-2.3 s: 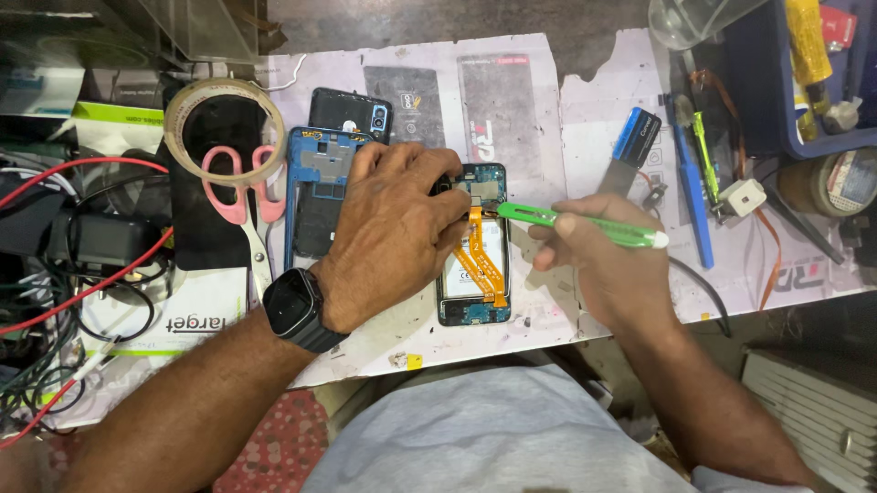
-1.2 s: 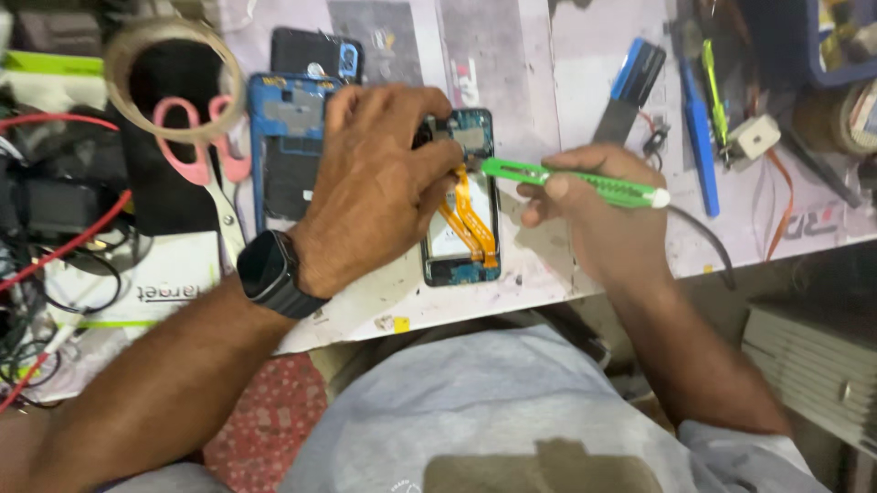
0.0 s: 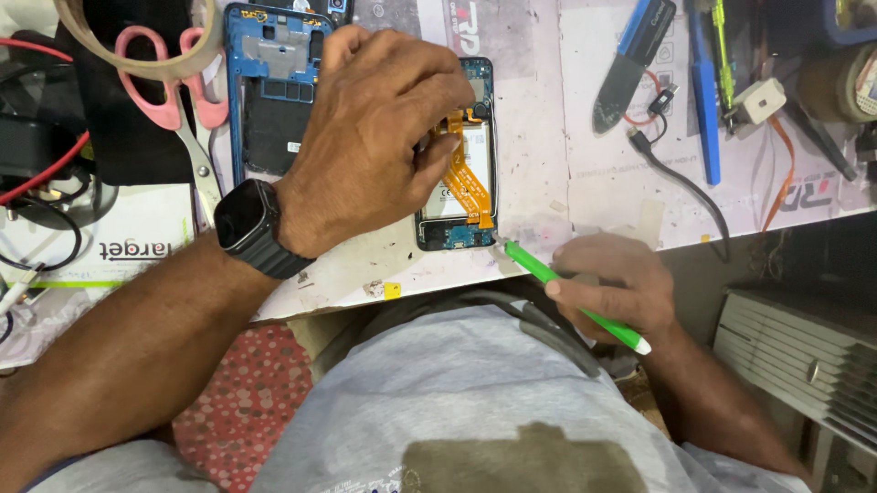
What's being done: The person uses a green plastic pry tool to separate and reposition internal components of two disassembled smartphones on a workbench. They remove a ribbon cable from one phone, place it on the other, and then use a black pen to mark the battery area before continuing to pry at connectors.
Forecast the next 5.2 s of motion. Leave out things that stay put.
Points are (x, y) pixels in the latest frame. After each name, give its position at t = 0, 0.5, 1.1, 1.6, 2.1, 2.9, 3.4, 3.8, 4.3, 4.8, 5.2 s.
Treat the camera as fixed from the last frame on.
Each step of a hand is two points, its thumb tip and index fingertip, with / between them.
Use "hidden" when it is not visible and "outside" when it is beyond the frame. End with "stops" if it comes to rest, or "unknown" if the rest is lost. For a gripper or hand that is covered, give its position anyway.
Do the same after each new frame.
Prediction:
green utility knife: (573, 294) (569, 289) (573, 289) (583, 230) (617, 246) (562, 293) (559, 292) (554, 292) (548, 292) stops
left hand: (444, 137)/(460, 109) (467, 198)/(477, 194) (472, 201)/(491, 173) (418, 108)/(467, 62) (459, 212)/(464, 189) (463, 240)/(469, 213) stops
right hand: (556, 284)/(555, 286) (549, 280)/(549, 280) (553, 291)/(557, 282) (549, 240)/(556, 207) (602, 246)/(614, 203) (529, 261)/(538, 255) (524, 263)/(531, 258) (520, 285)/(522, 261) (519, 283)/(522, 271) stops

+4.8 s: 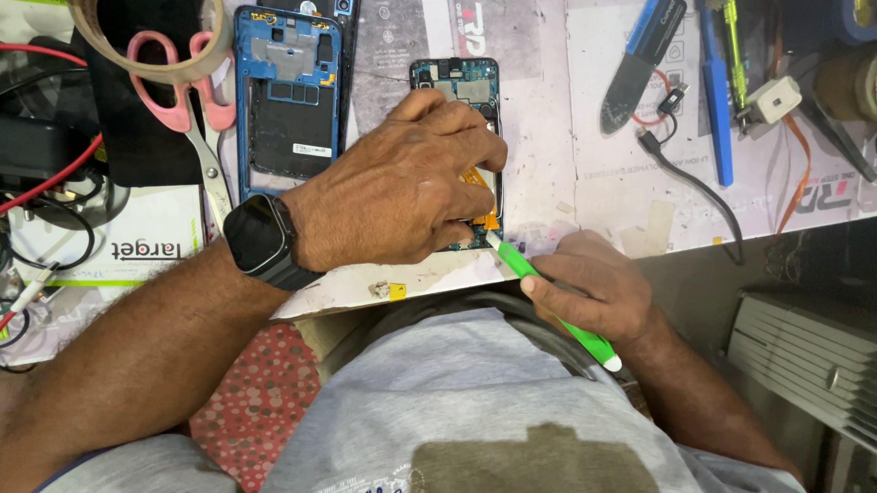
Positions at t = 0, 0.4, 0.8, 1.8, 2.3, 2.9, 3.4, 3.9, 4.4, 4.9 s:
green utility knife: (554, 301) (552, 301) (551, 300) (574, 298) (575, 298) (567, 298) (574, 296) (573, 295) (566, 295) (577, 294)
right hand: (523, 293)/(524, 279) (525, 295)/(524, 279) (526, 295)/(525, 279) (533, 277)/(544, 260) (534, 277)/(544, 260) (531, 286)/(536, 272) (536, 280)/(540, 263) (534, 275)/(542, 262) (532, 277)/(536, 274) (543, 275)/(545, 268)

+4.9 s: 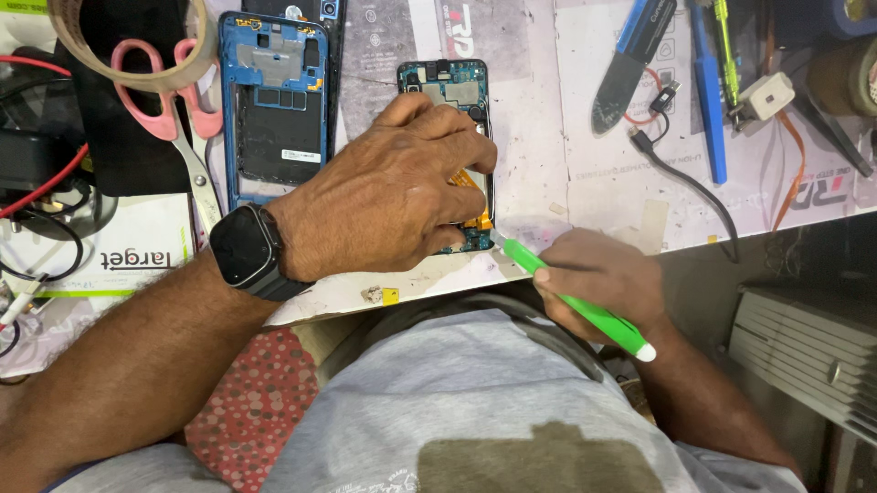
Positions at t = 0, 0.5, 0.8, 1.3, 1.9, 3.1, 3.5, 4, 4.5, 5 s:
green utility knife: (573, 296) (625, 274) (567, 214) (534, 182) (608, 153) (633, 290) (634, 233) (632, 166) (631, 167) (671, 154)
wide orange ribbon cable: (463, 181) (463, 181) (463, 181) (455, 169) (508, 140) (433, 181) (474, 184) (484, 189) (484, 188) (488, 181)
left hand: (457, 253)/(465, 222) (457, 234)/(482, 187) (424, 138)/(412, 128) (422, 130)/(407, 122) (433, 127)/(438, 110) (416, 183)/(421, 219) (444, 174)/(446, 168) (460, 214)/(455, 206) (454, 210)/(445, 208) (464, 205)/(450, 205)
right hand: (538, 276)/(540, 270) (581, 269)/(601, 240) (507, 239)/(535, 208) (480, 206)/(498, 178) (528, 172)/(558, 149) (495, 253)/(563, 305) (513, 220)/(571, 245) (533, 184)/(594, 137) (531, 185)/(595, 139) (564, 158)/(635, 123)

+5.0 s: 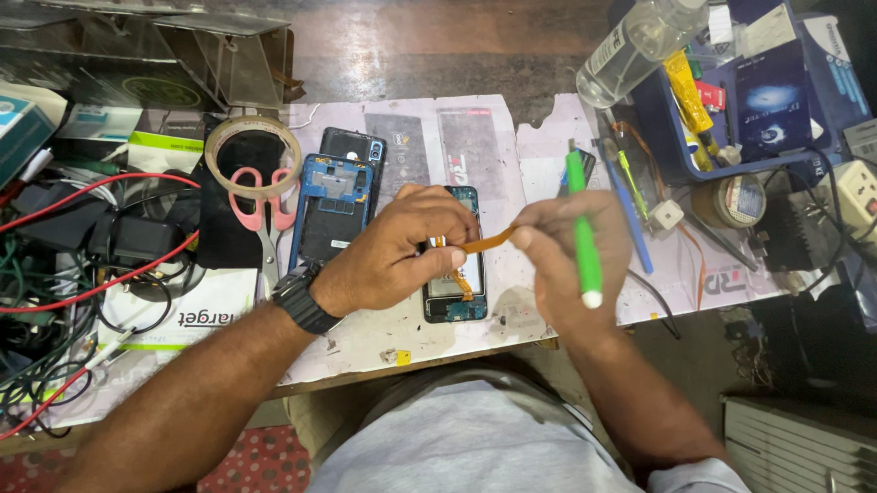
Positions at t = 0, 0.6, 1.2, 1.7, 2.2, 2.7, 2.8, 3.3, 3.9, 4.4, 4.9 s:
green utility knife: (582, 226) (562, 314) (515, 318) (524, 301) (544, 271) (543, 257) (541, 258) (545, 252) (557, 279) (548, 348) (544, 346)
wide orange ribbon cable: (477, 245) (466, 239) (445, 244) (443, 245) (400, 209) (324, 224) (327, 221) (330, 218) stops
left hand: (463, 259)/(453, 263) (447, 210)/(453, 237) (447, 225)/(436, 239) (441, 221)/(435, 239) (400, 193)/(400, 196) (322, 207)/(315, 193) (320, 198)/(315, 190) (327, 199)/(316, 183) (398, 251)/(394, 219) (433, 281)/(422, 268) (432, 261)/(417, 254)
right hand: (522, 234)/(559, 210) (494, 302)/(526, 308) (458, 296)/(483, 311) (458, 281)/(493, 298) (483, 261)/(512, 268) (486, 251)/(515, 253) (483, 250)/(512, 252) (524, 280)/(535, 226) (533, 280)/(543, 250) (516, 340)/(516, 330) (519, 343)/(517, 325)

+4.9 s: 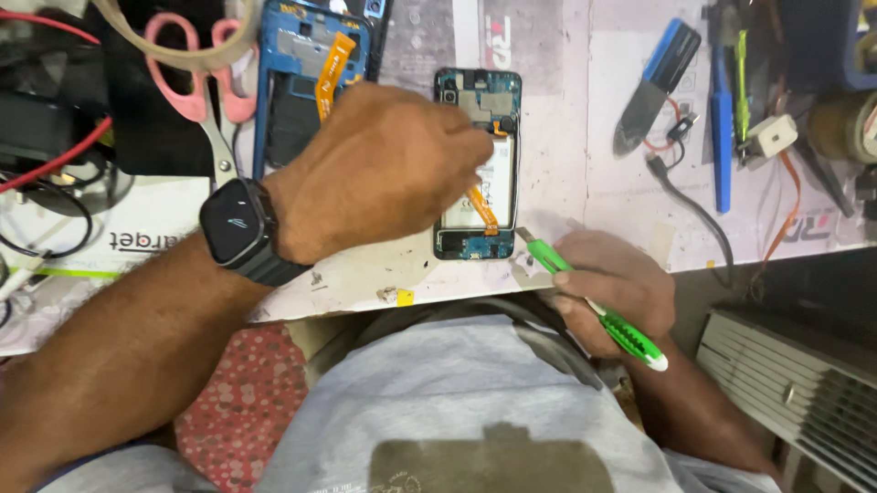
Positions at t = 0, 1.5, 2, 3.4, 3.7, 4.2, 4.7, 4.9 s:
green utility knife: (592, 299) (591, 269) (594, 270) (602, 264) (606, 260) (584, 200) (565, 195) (565, 195)
left hand: (469, 178)/(451, 167) (286, 46)/(289, 46) (298, 48)/(293, 49) (317, 44)/(297, 34) (329, 34)/(311, 25) outside (399, 433)/(394, 417) (350, 361)/(342, 351)
right hand: (560, 287)/(565, 271) (566, 249)/(584, 224) (568, 248)/(588, 223) (580, 246)/(598, 218) (584, 251)/(599, 223) (571, 207)/(565, 184) (597, 199)/(592, 188) (613, 210)/(627, 204)

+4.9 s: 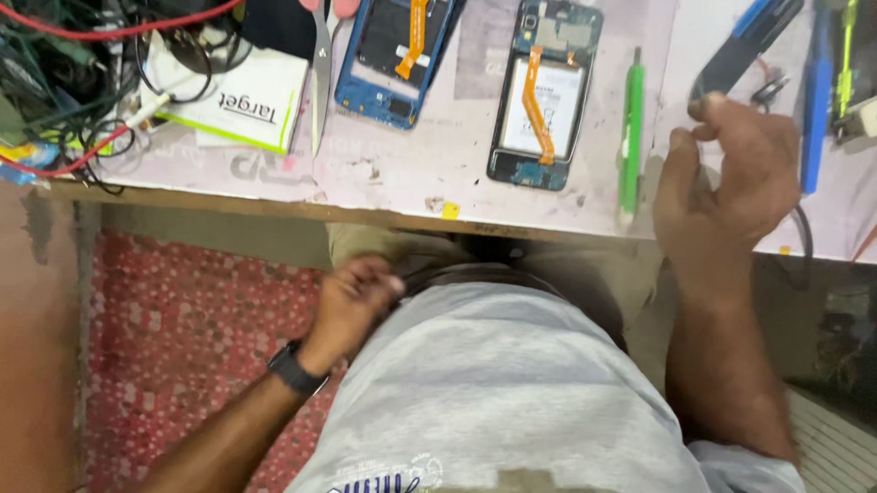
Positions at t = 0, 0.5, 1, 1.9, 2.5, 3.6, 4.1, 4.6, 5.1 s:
wooden drawer: (322, 218) (343, 213) (338, 270) (344, 264) (341, 267) (327, 277) stops
white-framed smartphone: hidden hidden (414, 232) (414, 232) (414, 232) (438, 242) (462, 236) (459, 237) (404, 242)
dark mobile phone: hidden hidden (511, 239) (471, 221) hidden (432, 215) hidden hidden hidden
left hand: (401, 276)/(396, 265) (337, 222)/(341, 227) (323, 288)/(349, 287) (417, 288)/(386, 263) (414, 293)/(391, 265) (432, 273)/(422, 237) (456, 227)/(457, 209) (459, 213)/(476, 191) (441, 311)/(446, 277)
right hand: (689, 134)/(706, 106) (705, 179)/(730, 191) (607, 287)/(611, 288) (488, 241)/(494, 200) (514, 208)/(504, 183) (543, 260)/(542, 254) (515, 216)/(508, 186) (517, 184)/(519, 164) (467, 214)/(465, 201)

